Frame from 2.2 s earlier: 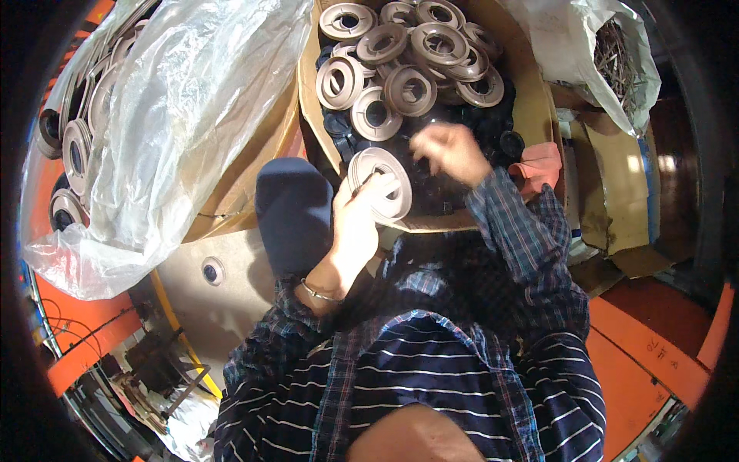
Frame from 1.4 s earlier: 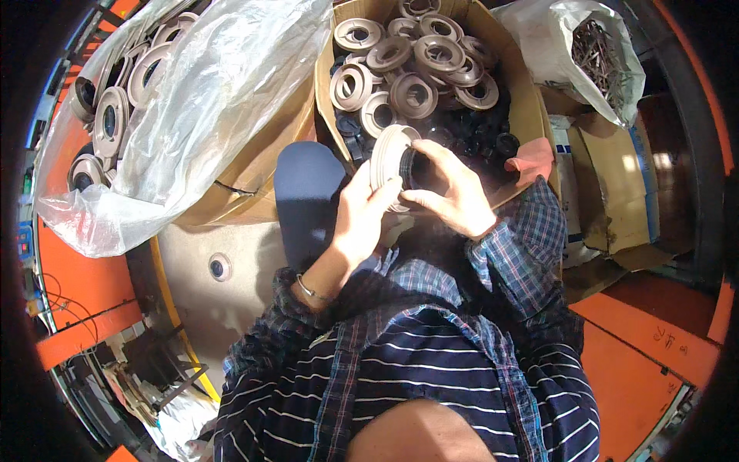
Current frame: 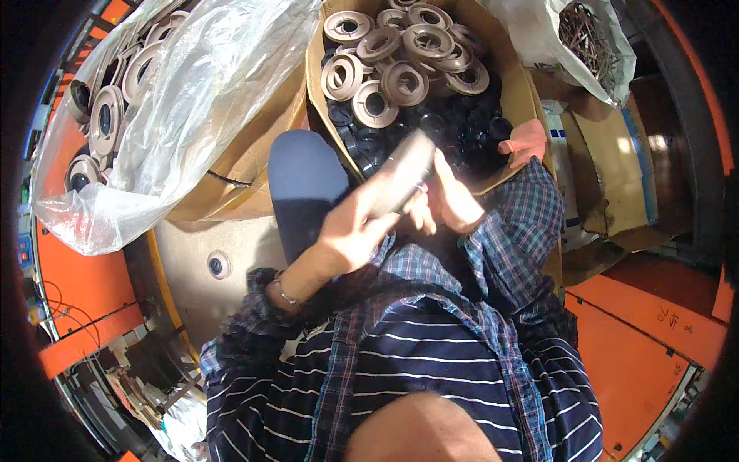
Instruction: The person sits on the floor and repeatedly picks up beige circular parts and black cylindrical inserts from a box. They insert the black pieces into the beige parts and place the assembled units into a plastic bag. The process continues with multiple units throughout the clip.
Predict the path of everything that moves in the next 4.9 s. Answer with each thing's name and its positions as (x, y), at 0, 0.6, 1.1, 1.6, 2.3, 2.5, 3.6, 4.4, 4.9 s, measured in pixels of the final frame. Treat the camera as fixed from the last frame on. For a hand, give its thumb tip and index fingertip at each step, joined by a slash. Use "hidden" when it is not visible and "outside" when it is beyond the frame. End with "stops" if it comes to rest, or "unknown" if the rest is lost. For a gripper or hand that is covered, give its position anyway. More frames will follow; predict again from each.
beige plastic ring: (403, 173) (111, 65) hidden hidden hidden hidden hidden hidden hidden
beige plastic ring: (374, 104) (374, 104) (367, 112) (407, 142) (418, 139) (399, 137) (99, 33) hidden hidden
black cylindrical insert: hidden hidden (448, 128) (429, 136) (417, 139) (414, 140) (97, 31) hidden hidden
beige plastic ring: (341, 77) (341, 77) (341, 77) (341, 77) (341, 77) (341, 77) (341, 77) (361, 120) (406, 116)
black cylindrical insert: hidden hidden hidden hidden hidden hidden (431, 126) (430, 84) (427, 118)
left hand: (385, 216)/(384, 176) (180, 24)/(140, 14) (383, 129)/(381, 120) (410, 132)/(413, 117) (423, 170)/(413, 132) (398, 151)/(395, 126) unknown
right hand: (436, 151)/(403, 198) (442, 150)/(450, 140) (451, 129)/(453, 125) (432, 130)/(423, 114) (438, 119)/(418, 138) (421, 143)/(432, 121) (429, 141)/(436, 131) (430, 94)/(437, 95) (427, 142)/(434, 94)

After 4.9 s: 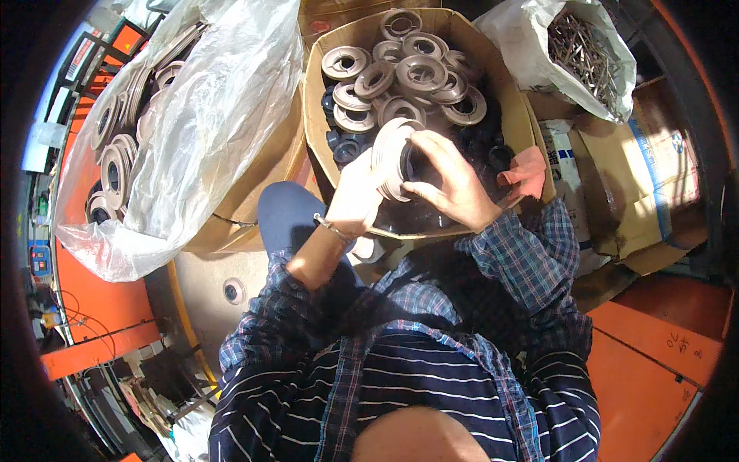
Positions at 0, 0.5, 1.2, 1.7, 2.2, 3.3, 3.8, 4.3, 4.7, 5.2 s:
beige plastic ring: (391, 159) (402, 164) (130, 96) hidden hidden hidden hidden hidden hidden hidden
black cylindrical insert: (410, 162) (422, 165) (152, 86) hidden hidden hidden hidden hidden hidden hidden
beige plastic ring: (402, 114) (402, 114) (402, 114) (403, 117) (390, 137) (409, 163) (411, 170) (223, 122) (112, 113) (112, 113)
black cylindrical insert: hidden hidden hidden (439, 168) (439, 120) hidden hidden hidden (112, 113) (112, 113)
beige plastic ring: (374, 80) (374, 80) (374, 80) (374, 80) (374, 80) (374, 80) (374, 80) (374, 80) (375, 78) (376, 148)
left hand: (391, 157)/(400, 137) (400, 173)/(404, 156) (189, 123)/(158, 104) (401, 146)/(412, 123) (387, 123)/(392, 118) (412, 198)/(407, 158) (404, 218)/(414, 177) unknown
right hand: (412, 185)/(415, 137) (419, 170)/(435, 141) (425, 158)/(436, 167) (435, 190)/(437, 187) (434, 131)/(442, 132) (427, 137)/(404, 157) (430, 147)/(395, 167) (415, 187)/(428, 173) (412, 203)/(417, 199) (419, 163)/(424, 160)

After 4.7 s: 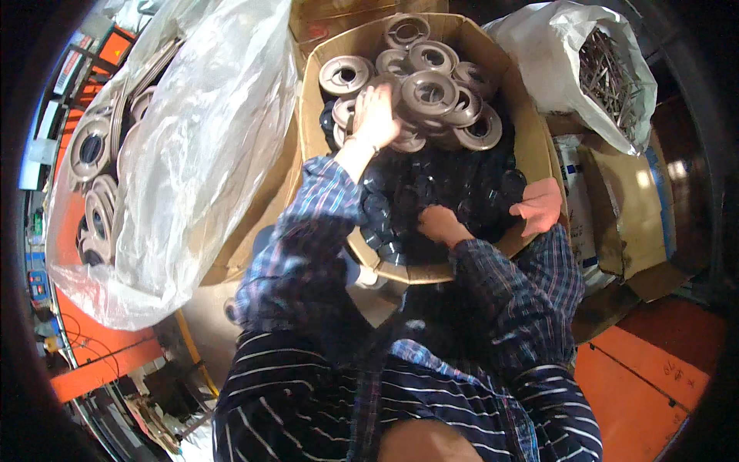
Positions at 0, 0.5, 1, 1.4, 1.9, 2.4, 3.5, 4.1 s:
beige plastic ring: (380, 95) (382, 175) (389, 207) (417, 203) (424, 214) hidden (92, 131) (92, 131)
black cylindrical insert: hidden (434, 177) (410, 193) (427, 199) hidden hidden (92, 132) (92, 132)
beige plastic ring: (351, 112) (351, 112) (351, 112) (351, 112) (351, 112) (351, 112) (379, 164) (397, 215)
black cylindrical insert: hidden hidden hidden hidden hidden (409, 202) (453, 162) (418, 212)
left hand: (395, 122)/(389, 87) (397, 177)/(398, 148) (391, 215)/(393, 180) (417, 236)/(407, 193) (419, 264)/(419, 224) unknown
right hand: (418, 228)/(423, 222) (428, 192)/(433, 187) (412, 236)/(420, 177) (429, 202)/(422, 193) (454, 181)/(412, 205) (414, 216)/(422, 201) (444, 181)/(463, 138) (422, 243)/(420, 194)

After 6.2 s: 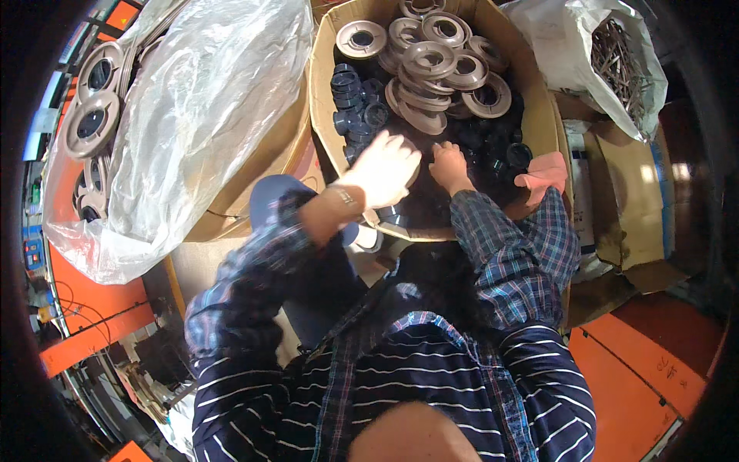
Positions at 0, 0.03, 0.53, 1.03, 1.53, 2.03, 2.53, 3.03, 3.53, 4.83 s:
beige plastic ring: (398, 165) (397, 160) (395, 135) (394, 149) (424, 149) (426, 152) (416, 154) (305, 117) (379, 157) (381, 175)
black cylindrical insert: (439, 148) (438, 151) (434, 134) (416, 151) (443, 155) (447, 152) (435, 158) (333, 127) (399, 162) (397, 172)
left hand: (391, 176)/(404, 141) (393, 183)/(408, 154) (405, 139)/(408, 132) (404, 162)/(403, 129) (429, 178)/(424, 148) (433, 180)/(425, 144) (426, 184)/(417, 149) (311, 177)/(292, 132) (384, 190)/(372, 157) (365, 175)/(374, 158)
right hand: (431, 163)/(434, 148) (432, 165)/(435, 153) (437, 145)/(439, 144) (417, 176)/(429, 121) (456, 131)/(443, 155) (439, 160)/(440, 150) (426, 176)/(440, 141) (455, 121)/(449, 138) (384, 186)/(400, 139) (379, 188)/(404, 150)

